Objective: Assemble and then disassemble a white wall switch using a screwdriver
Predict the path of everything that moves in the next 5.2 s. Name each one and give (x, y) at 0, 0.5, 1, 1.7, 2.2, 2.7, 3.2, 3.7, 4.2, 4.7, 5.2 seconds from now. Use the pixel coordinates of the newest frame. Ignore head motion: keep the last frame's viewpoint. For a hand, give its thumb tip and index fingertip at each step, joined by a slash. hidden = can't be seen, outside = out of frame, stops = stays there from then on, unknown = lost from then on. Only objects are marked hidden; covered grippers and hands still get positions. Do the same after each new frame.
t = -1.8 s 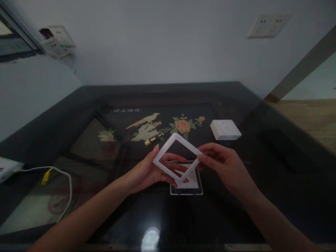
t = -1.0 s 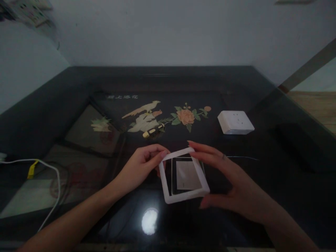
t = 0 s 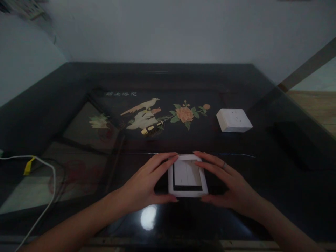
left hand: (176, 200)/(181, 156) (175, 195)/(179, 154) (178, 198)/(181, 154) (177, 195)/(179, 153) (178, 193)/(181, 154) (177, 188)/(181, 155) (178, 187)/(183, 157) (178, 186)/(184, 157) (178, 187)/(184, 158) (178, 188)/(184, 157) (176, 191)/(181, 154)
right hand: (202, 196)/(194, 164) (199, 192)/(193, 156) (200, 191)/(196, 156) (198, 191)/(193, 155) (197, 189)/(193, 154) (197, 193)/(193, 154) (197, 192)/(192, 156) (196, 191)/(191, 156) (195, 190)/(191, 156) (195, 191)/(191, 157) (194, 193)/(191, 154)

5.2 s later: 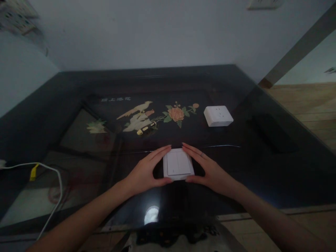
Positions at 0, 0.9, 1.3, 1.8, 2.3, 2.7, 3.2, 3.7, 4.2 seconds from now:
white square switch cover frame: (178, 163) (178, 164) (178, 163) (178, 164) (178, 163) (183, 160) (229, 139) (230, 134) (230, 134)
white wall switch: (178, 163) (178, 164) (178, 163) (178, 165) (178, 163) (183, 160) (228, 140) (230, 134) (229, 134)
left hand: (170, 180)/(172, 148) (167, 187)/(169, 149) (171, 180)/(172, 149) (166, 159)/(173, 149) (169, 188)/(167, 146) (170, 176)/(170, 145) (217, 154)/(216, 130) (219, 147)/(219, 129) (152, 122)/(152, 113)
right hand: (184, 179)/(180, 148) (186, 179)/(181, 148) (183, 180)/(179, 149) (187, 157)/(179, 146) (186, 180)/(184, 145) (192, 176)/(188, 142) (235, 151)/(230, 132) (234, 145)/(231, 128) (233, 145)/(231, 128)

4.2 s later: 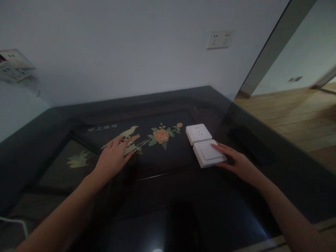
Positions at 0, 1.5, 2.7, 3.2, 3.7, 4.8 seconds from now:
yellow and black screwdriver: (128, 150) (189, 151) stops
left hand: (133, 149)/(133, 140) (192, 153)/(190, 147) (148, 179)/(152, 179) (152, 208)/(145, 211) (153, 204)/(148, 208) (152, 205)/(148, 208)
right hand: (217, 162)/(211, 145) (217, 162)/(212, 145) (215, 157)/(210, 152) (146, 196)/(153, 204) (149, 196)/(155, 204) (151, 198)/(155, 206)

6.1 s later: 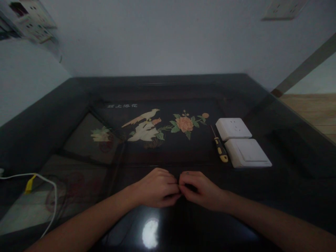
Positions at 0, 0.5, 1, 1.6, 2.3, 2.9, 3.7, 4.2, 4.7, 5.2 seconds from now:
yellow and black screwdriver: (220, 148) (220, 148) (220, 148) (220, 148) (220, 148) (220, 148) (220, 148) (220, 148) (222, 150) (185, 150)
left hand: (179, 194)/(174, 195) (180, 193)/(174, 195) (180, 193)/(175, 195) (179, 194)/(174, 195) (175, 195)/(171, 199) (174, 195)/(170, 198) (174, 194)/(170, 198) (180, 189)/(174, 194) (227, 153)/(225, 144) (189, 154)/(188, 151)
right hand: (180, 188)/(186, 196) (181, 188)/(186, 195) (181, 188)/(185, 195) (181, 187)/(186, 196) (184, 194)/(190, 201) (184, 197)/(189, 205) (183, 196)/(187, 204) (196, 186)/(202, 195) unknown

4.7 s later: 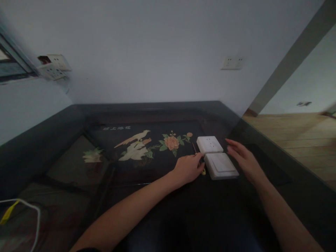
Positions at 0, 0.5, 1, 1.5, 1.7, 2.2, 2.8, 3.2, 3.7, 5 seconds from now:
white square switch cover frame: (222, 165) (222, 164) (181, 169) (171, 172) (171, 171) (170, 177) (164, 195) (168, 204) (170, 203) (174, 187)
white wall switch: (222, 165) (221, 165) (181, 170) (171, 172) (171, 171) (170, 177) (158, 199) (162, 206) (164, 204) (169, 188)
white socket box: (209, 144) (209, 144) (176, 147) (166, 149) stops
yellow and black screwdriver: (201, 163) (169, 165) (136, 174) (139, 178) (139, 177) (137, 175) (137, 175) (137, 175) (136, 180) (182, 138)
left hand: (204, 166)/(203, 158) (172, 168)/(173, 166) (139, 174)/(140, 174) (143, 182)/(144, 179) (144, 182)/(145, 178) (149, 187)/(154, 178) (163, 237)/(151, 174) (164, 241)/(155, 177) (168, 243)/(160, 175) (175, 217)/(163, 163)

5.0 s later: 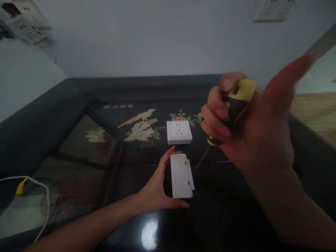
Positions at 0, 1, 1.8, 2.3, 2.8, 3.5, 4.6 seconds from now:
white square switch cover frame: (188, 176) (189, 176) (190, 185) (191, 180) (190, 174) (189, 175) (187, 181)
white wall switch: (182, 176) (182, 176) (181, 185) (182, 179) (182, 175) (181, 175) (177, 179)
yellow and black screwdriver: (231, 114) hidden (158, 149) (147, 134) hidden hidden (188, 150)
left hand: (191, 208)/(174, 148) (187, 203)/(177, 154) (187, 201)/(181, 162) (190, 202)/(177, 157) (190, 202)/(176, 151) (190, 200)/(177, 153) (190, 199)/(175, 152)

